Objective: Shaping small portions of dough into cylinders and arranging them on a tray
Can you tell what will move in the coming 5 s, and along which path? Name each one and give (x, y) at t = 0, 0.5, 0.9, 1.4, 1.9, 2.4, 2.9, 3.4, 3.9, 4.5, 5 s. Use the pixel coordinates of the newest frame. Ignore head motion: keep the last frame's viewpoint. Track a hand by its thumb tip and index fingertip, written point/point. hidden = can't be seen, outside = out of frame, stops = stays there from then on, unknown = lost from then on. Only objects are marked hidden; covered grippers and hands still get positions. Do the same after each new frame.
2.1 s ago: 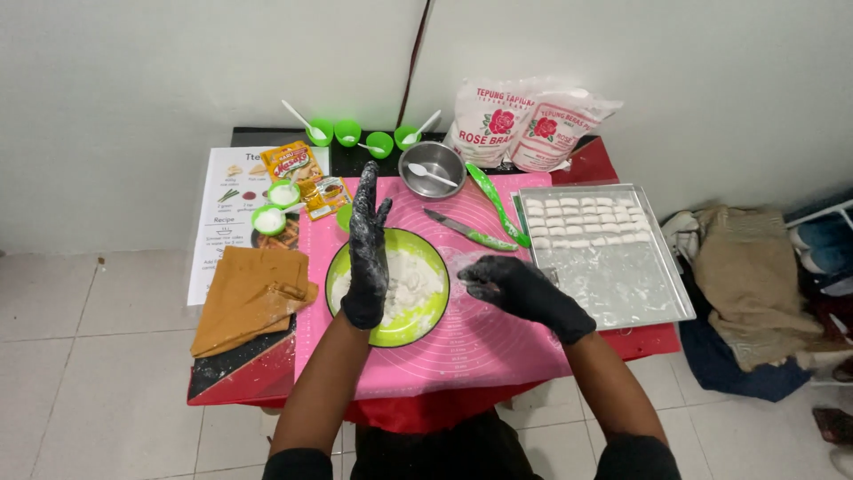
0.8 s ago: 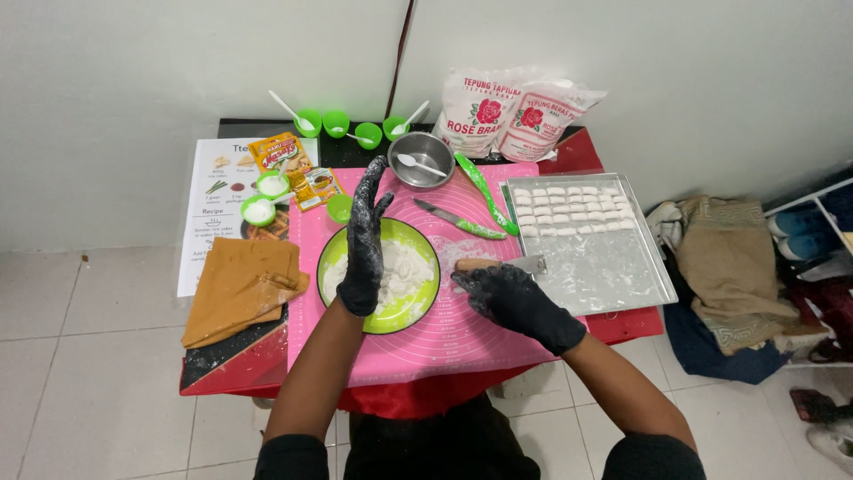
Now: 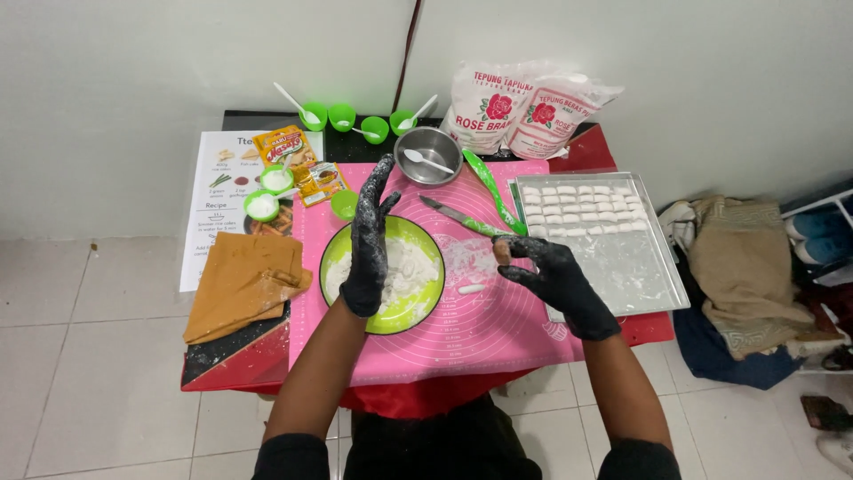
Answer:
metal scraper with wooden handle: (503, 252) (515, 263) (516, 264) (508, 266) (501, 265) (485, 271) (498, 259) (480, 258) (506, 258) stops
right hand: (488, 274)/(495, 248) (484, 280)/(492, 259) (484, 278)/(493, 262) (484, 279)/(492, 266) (483, 280)/(489, 262) (469, 285)/(475, 264) (471, 274)/(481, 254) (498, 262)/(490, 247) (474, 292)/(464, 270) (467, 301)/(454, 278) (509, 285)/(512, 269)

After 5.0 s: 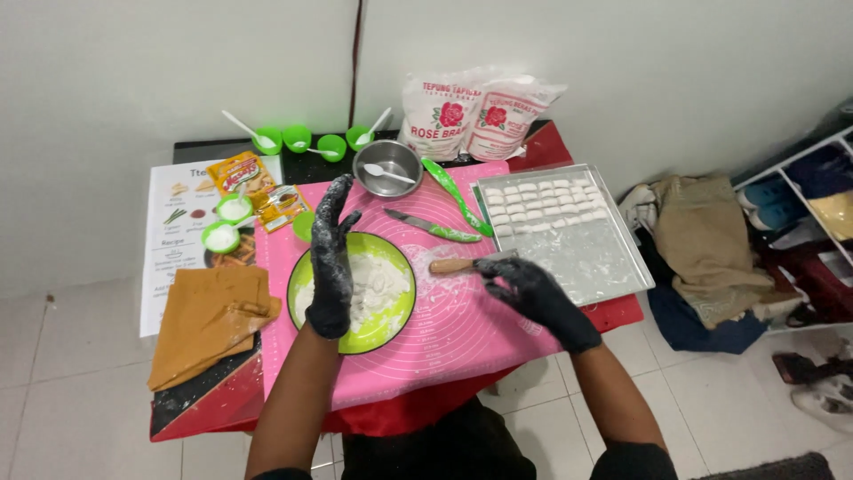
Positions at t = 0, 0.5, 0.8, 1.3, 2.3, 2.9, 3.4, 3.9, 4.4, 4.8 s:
left hand: (330, 221)/(338, 184) (327, 218)/(341, 184) (330, 211)/(340, 183) (331, 211)/(342, 183) (325, 218)/(343, 185) (323, 223)/(339, 188) (321, 221)/(339, 186) (286, 217)/(307, 181) (259, 209)/(282, 178) (254, 215)/(279, 180)
right hand: (480, 289)/(481, 273) (537, 240)/(537, 225) (508, 242)/(505, 227) (507, 245)/(501, 230) (507, 242)/(507, 230) (466, 300)/(461, 279) (440, 298)/(436, 292) (427, 309)/(425, 298) (408, 276)/(408, 262) (366, 258)/(357, 244)

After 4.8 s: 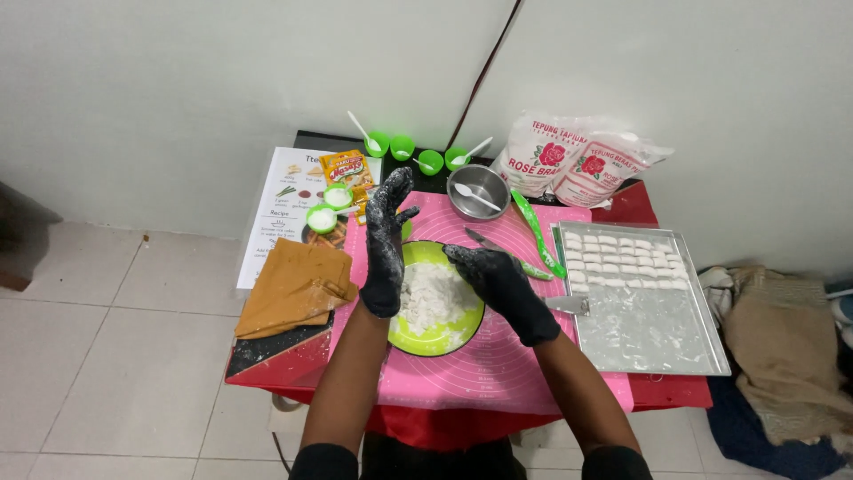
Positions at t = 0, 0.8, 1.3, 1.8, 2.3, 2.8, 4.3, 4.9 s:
small white dough lump: hidden hidden hidden hidden hidden (416, 265) (493, 251) (487, 261)
left hand: (371, 203)/(397, 177) (362, 184)/(390, 171) (359, 184)/(398, 168) (367, 173)/(398, 167) (362, 186)/(402, 171) (381, 195)/(411, 180) (475, 261)/(473, 250) (459, 281)/(462, 259)
right hand: (450, 265)/(446, 251) (412, 314)/(410, 279) (386, 309)/(390, 289) (392, 301)/(398, 289) (394, 297)/(398, 290) (409, 270)/(410, 255) (492, 252)/(493, 241) (482, 259)/(486, 245)

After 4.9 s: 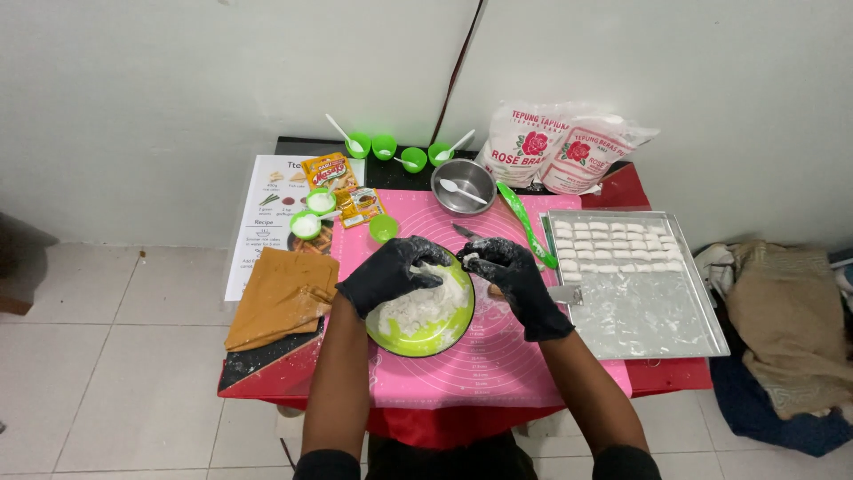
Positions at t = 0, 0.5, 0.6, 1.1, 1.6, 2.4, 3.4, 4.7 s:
small white dough lump: (471, 259) (462, 261) (460, 261) (452, 248) (442, 232) (440, 235) hidden hidden
left hand: (443, 282)/(445, 258) (464, 275)/(463, 254) (459, 270)/(458, 253) (457, 255)/(454, 245) (457, 244)/(456, 223) (454, 235)/(455, 225) (422, 225)/(432, 243) (421, 222)/(436, 208)
right hand: (465, 257)/(468, 243) (465, 261)/(468, 253) (464, 262)/(467, 253) (469, 259)/(467, 249) (472, 263)/(468, 252) (468, 267)/(465, 257) (465, 272)/(460, 263) (463, 278)/(456, 270)

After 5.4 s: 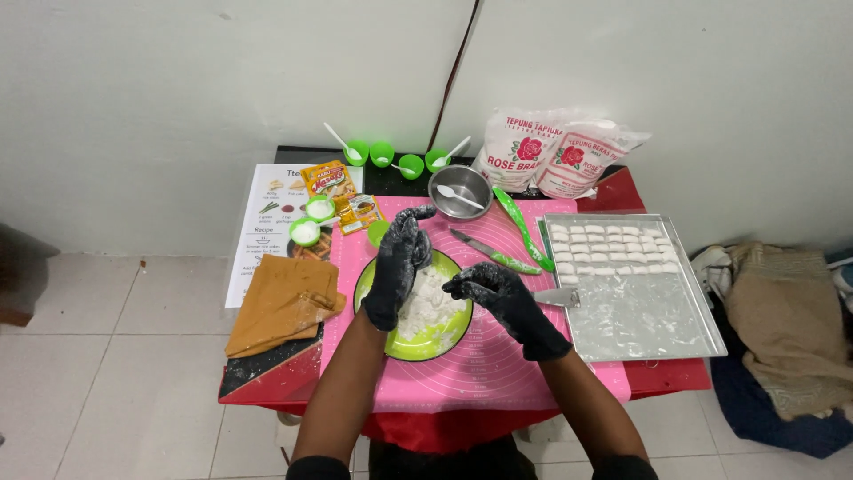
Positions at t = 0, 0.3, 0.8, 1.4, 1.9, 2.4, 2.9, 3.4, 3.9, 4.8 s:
small white dough lump: hidden hidden (414, 246) hidden hidden (404, 245) (412, 251) hidden hidden (429, 254)
left hand: (414, 221)/(431, 210) (432, 230)/(432, 198) (408, 221)/(432, 206) (369, 213)/(401, 219) (385, 212)/(418, 223) (395, 213)/(419, 209) (409, 209)/(446, 204) (408, 210)/(437, 199) (397, 211)/(439, 205) (429, 224)/(450, 214)
right hand: (460, 285)/(452, 280) (458, 287)/(450, 281) (451, 278)/(457, 265) (433, 307)/(435, 291) (441, 307)/(438, 299) (436, 288)/(438, 276) (419, 266)/(423, 257) (404, 256)/(411, 239) (421, 260)/(426, 250) (424, 264)/(434, 233)

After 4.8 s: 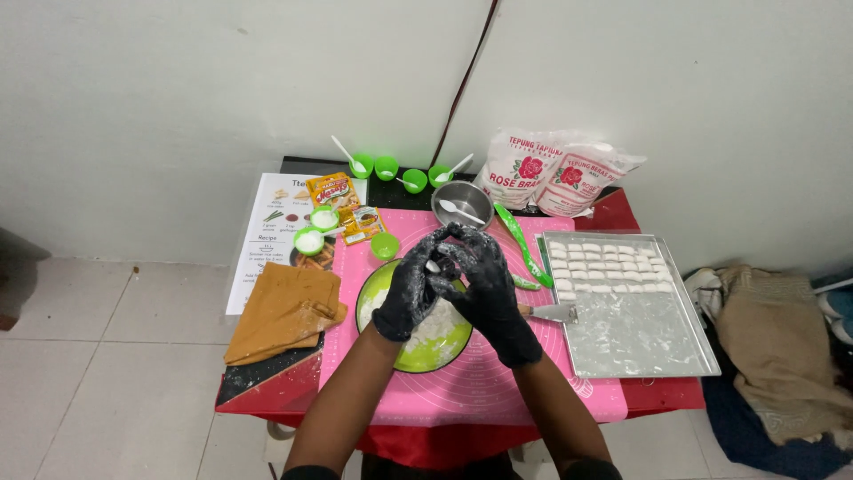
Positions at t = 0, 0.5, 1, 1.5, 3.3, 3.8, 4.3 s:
left hand: (433, 237)/(453, 228) (415, 236)/(439, 231) (434, 244)/(427, 220) (439, 246)/(448, 220) (427, 238)/(412, 231) (370, 261)/(368, 259) (405, 231)/(426, 229)
right hand: (427, 276)/(438, 245) (436, 291)/(439, 270) (441, 287)/(443, 267) (450, 265)/(453, 237) (449, 246)/(437, 217) (388, 277)/(383, 255) (448, 250)/(444, 214)

